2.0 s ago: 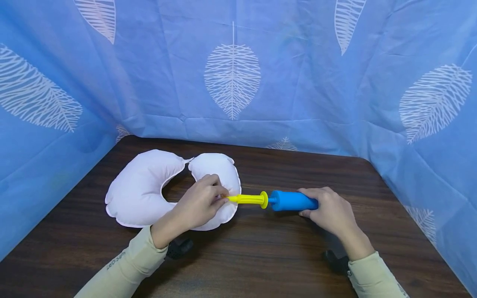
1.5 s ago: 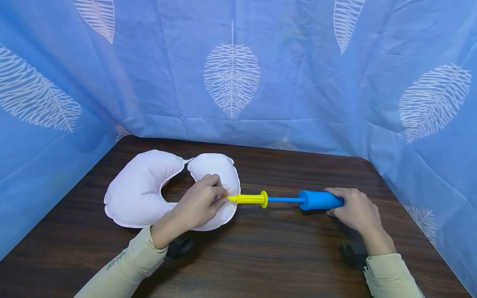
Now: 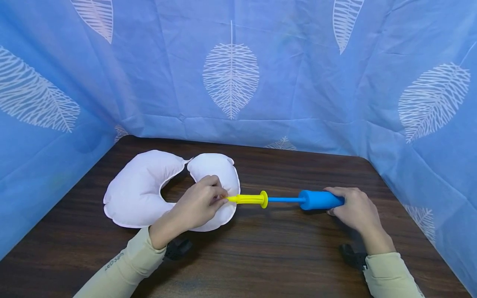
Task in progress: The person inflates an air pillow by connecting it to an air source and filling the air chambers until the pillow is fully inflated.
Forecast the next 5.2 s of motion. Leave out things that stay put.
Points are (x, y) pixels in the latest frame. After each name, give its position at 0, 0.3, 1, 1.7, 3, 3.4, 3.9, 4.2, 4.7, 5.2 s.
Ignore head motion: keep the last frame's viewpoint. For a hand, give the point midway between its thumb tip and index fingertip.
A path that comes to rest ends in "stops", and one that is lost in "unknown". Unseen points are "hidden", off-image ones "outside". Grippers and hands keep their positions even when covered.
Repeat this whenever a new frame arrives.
blue and yellow hand pump: (312, 200) (283, 200) (294, 201) (294, 200) (306, 200) (276, 202) (290, 200) (308, 200) (276, 202) (304, 201)
right hand: (332, 198) (304, 200) (315, 200) (314, 200) (326, 198) (294, 202) (312, 200) (328, 199) (295, 202) (328, 199)

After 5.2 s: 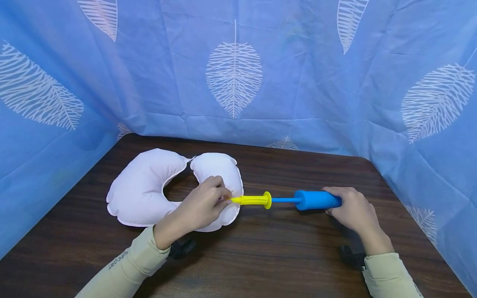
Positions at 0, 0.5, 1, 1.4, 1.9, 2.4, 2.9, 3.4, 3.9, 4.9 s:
blue and yellow hand pump: (306, 200) (282, 201) (282, 200) (282, 200) (281, 200) (302, 200) (302, 200) (280, 199) (303, 199) (289, 207)
right hand: (330, 199) (304, 201) unknown

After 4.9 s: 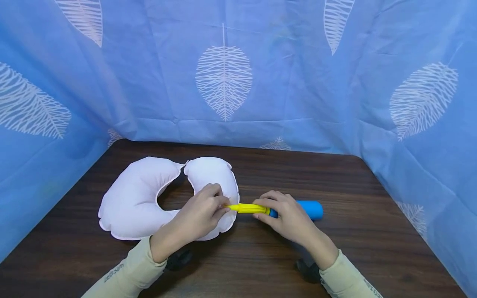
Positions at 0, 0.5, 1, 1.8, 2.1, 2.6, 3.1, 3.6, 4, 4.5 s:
blue and yellow hand pump: (282, 209) (286, 207) (326, 203) (324, 204) (334, 208) (341, 209) stops
left hand: (234, 210) (241, 217) (231, 205) (235, 199) (235, 198) (234, 195) stops
right hand: (260, 210) (267, 212) (303, 197) (306, 197) (316, 191) (324, 183) (277, 181) (240, 197) stops

